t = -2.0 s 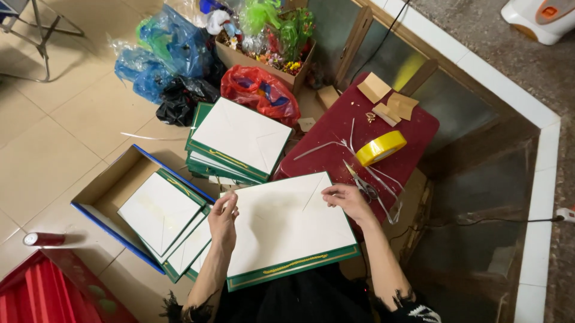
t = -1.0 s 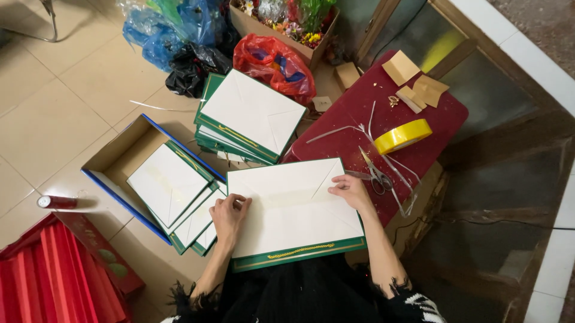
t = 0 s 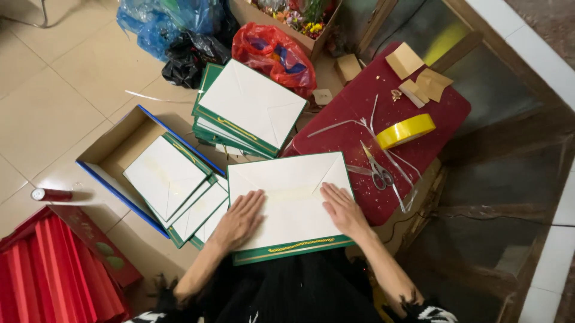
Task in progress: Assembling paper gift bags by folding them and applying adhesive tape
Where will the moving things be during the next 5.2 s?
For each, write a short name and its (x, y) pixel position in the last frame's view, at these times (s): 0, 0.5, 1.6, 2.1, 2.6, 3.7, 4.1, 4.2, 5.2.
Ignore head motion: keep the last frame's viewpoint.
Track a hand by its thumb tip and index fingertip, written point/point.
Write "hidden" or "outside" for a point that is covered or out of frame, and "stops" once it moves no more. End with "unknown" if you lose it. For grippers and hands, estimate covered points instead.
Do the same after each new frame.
white and green paper gift bag: (289, 205) (286, 186) (140, 166) (160, 173) stops
white and green paper gift bag: (252, 107) (252, 107) (252, 107) (252, 107) (247, 106) (279, 154) (295, 201) (292, 201) (290, 196)
metal scissors: (376, 168) (376, 168) (376, 168) (376, 168) (376, 168) (376, 168) (376, 168) (381, 162) (386, 176)
left hand: (263, 216)/(265, 195) (289, 194)/(292, 173) (159, 196)/(159, 199) (217, 189)/(213, 188) (280, 149)/(268, 126) (312, 210)/(314, 200) (329, 200)/(330, 185) (328, 201)/(329, 187) (371, 149)/(367, 143)
right hand: (323, 202)/(319, 187) (290, 180)/(288, 164) (305, 173)/(305, 160) (316, 156)/(314, 150) (311, 153)/(314, 144) (321, 166)/(318, 155) (369, 186)/(369, 181) (381, 179)/(380, 173) (395, 192)/(390, 173)

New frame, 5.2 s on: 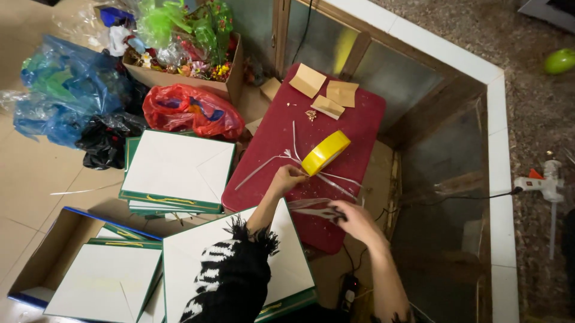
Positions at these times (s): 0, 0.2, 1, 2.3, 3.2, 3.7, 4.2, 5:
metal scissors: (323, 213) (357, 199) (346, 164) (333, 206) (312, 194) stops
yellow tape roll: (325, 153) (328, 153) (337, 139) (322, 143) stops
clear tape strip: hidden hidden hidden (257, 200) (236, 234) (223, 237) (223, 252) (228, 255)
left hand: (308, 181)/(304, 176) (309, 177)/(305, 173) (292, 186)/(283, 175) (230, 222)/(222, 202) (211, 227)/(215, 216) (170, 242)/(215, 223) (187, 261)/(178, 255) (186, 273)/(166, 270)
right hand: (340, 223)/(330, 205) (364, 213)/(365, 197) (346, 170)/(345, 159) (340, 215)/(325, 212) (318, 212)/(316, 194) (223, 267)/(225, 224) (259, 256)/(256, 247) (273, 243)/(270, 226)

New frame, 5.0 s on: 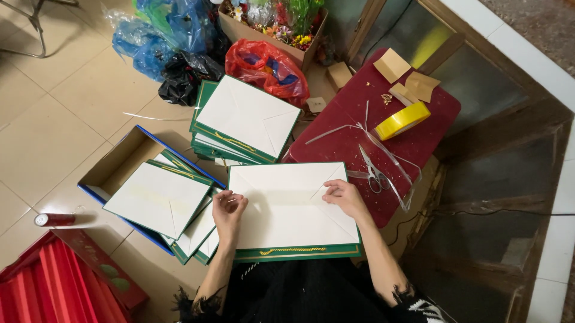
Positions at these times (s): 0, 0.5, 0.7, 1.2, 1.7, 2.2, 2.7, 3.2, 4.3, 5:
white and green paper gift bag: (293, 211) (291, 212) (292, 212) (291, 211) (292, 208) (284, 205) (153, 186) (165, 186) stops
white and green paper gift bag: (247, 118) (247, 118) (247, 118) (247, 118) (247, 118) (247, 118) (247, 118) (247, 118) (245, 115) (294, 214)
left hand: (248, 198)/(231, 191) (249, 206)/(241, 191) (247, 207)/(241, 191) (285, 219)/(292, 201) (286, 218)/(290, 199) (239, 203)/(233, 204) (162, 217)/(160, 221) (217, 188)/(212, 186) (270, 140)/(265, 137) (317, 219)/(315, 200)
right hand: (324, 201)/(324, 185) (321, 200)/(321, 186) (323, 201)/(323, 187) (296, 214)/(289, 202) (305, 211)/(297, 199) (340, 195)/(344, 181) (336, 185)/(336, 176) (322, 168)/(321, 164) (315, 153)/(316, 151) (339, 201)/(344, 190)

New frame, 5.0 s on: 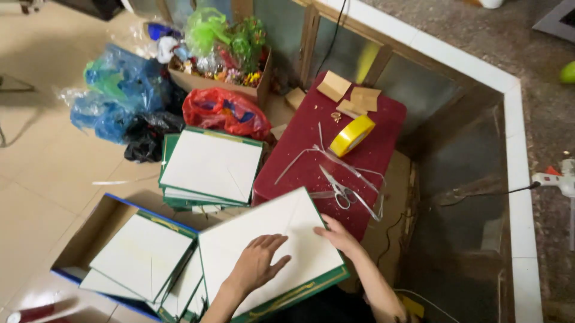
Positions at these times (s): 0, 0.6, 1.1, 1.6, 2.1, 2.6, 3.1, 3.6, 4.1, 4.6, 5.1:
white and green paper gift bag: (272, 254) (269, 241) stops
metal scissors: (339, 189) (336, 185) (375, 178) (361, 155) (357, 157) (345, 197) (334, 184) stops
yellow tape roll: (352, 135) (352, 135) (349, 133) (354, 129) (350, 128) (338, 133) stops
clear tape strip: hidden hidden hidden hidden hidden (297, 181) (285, 192) (261, 216) (242, 224) (259, 223) (260, 230)
left hand: (289, 258)/(284, 237) (316, 173)/(310, 158) (333, 151)/(328, 151) (302, 183)/(293, 197) (269, 198)/(266, 202) (278, 208)/(276, 213) (273, 212)/(260, 195) (239, 199)/(260, 198) (214, 206)/(218, 195) (230, 229)/(207, 214) (221, 240)/(207, 232)
right hand: (312, 229)/(316, 215) (343, 202)/(345, 189) (374, 192)/(379, 180) (361, 160)/(361, 152) (355, 163)/(357, 154) (353, 210)/(340, 205) (329, 195)/(332, 188) (297, 208)/(292, 187) (253, 252)/(253, 231) (295, 230)/(291, 220) (301, 221)/(299, 210)

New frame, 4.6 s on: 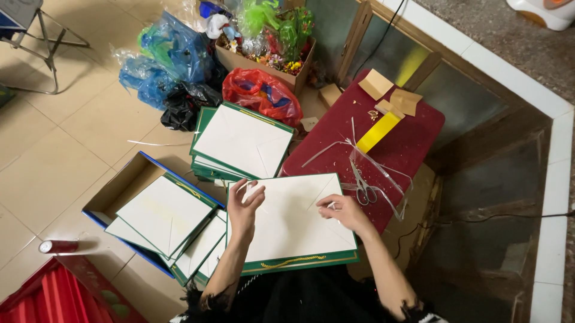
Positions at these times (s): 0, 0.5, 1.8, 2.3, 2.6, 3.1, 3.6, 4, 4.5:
white and green paper gift bag: (292, 223) (292, 223) (290, 217) (242, 191) (153, 203) (158, 202) stops
white and green paper gift bag: (243, 141) (243, 141) (243, 141) (243, 141) (243, 141) (243, 141) (239, 141) (240, 142) (261, 156)
left hand: (264, 196)/(245, 178) (249, 208)/(238, 197) (264, 219)/(262, 200) (185, 215)/(184, 213) (163, 233)/(165, 231) (213, 215)/(211, 213) (271, 176)/(262, 156) (271, 176)/(264, 160) (260, 183)/(265, 167)
right hand: (321, 212)/(318, 203) (325, 207)/(325, 197) (305, 217)/(304, 200) (349, 197)/(352, 186) (323, 193)/(325, 181) (308, 177)/(308, 170) (305, 170)/(305, 168) (308, 167)/(308, 166) (282, 146)/(288, 148)

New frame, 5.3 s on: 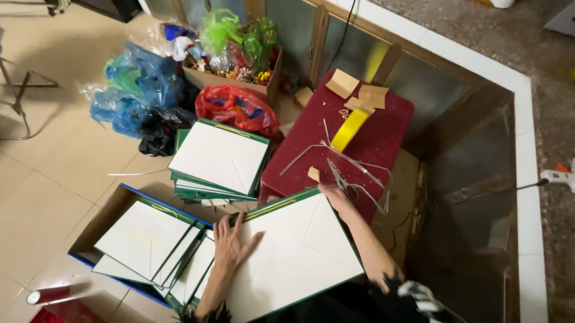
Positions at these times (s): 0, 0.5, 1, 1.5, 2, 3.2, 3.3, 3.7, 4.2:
white and green paper gift bag: (287, 254) (287, 251) (294, 239) stops
metal scissors: (342, 182) (342, 182) (342, 182) (350, 186) (362, 199) (371, 164) (369, 171) (342, 184) (352, 187)
yellow tape roll: (349, 129) (349, 129) (349, 129) (360, 134) (360, 137) (357, 125) stops
clear tape strip: hidden hidden hidden hidden hidden hidden hidden (309, 175) (255, 208)
small brown paper scrap: (314, 174) (407, 184) (405, 208) hidden hidden hidden hidden hidden hidden
left hand: (262, 234)/(241, 211) (266, 226)/(244, 201) (317, 183)/(315, 168) (346, 158)/(333, 144) (341, 152)/(332, 148) (290, 185)/(287, 194) (293, 182)/(291, 191) (298, 185)/(295, 195) (249, 210)/(247, 196)
right hand: (319, 186)/(321, 189) (414, 191)/(416, 194) (407, 205)/(414, 199) (349, 201)/(356, 188) (372, 217)/(366, 201) (365, 169)/(371, 165) (373, 178)/(365, 181) (347, 181)/(340, 197) (360, 201)/(359, 185)

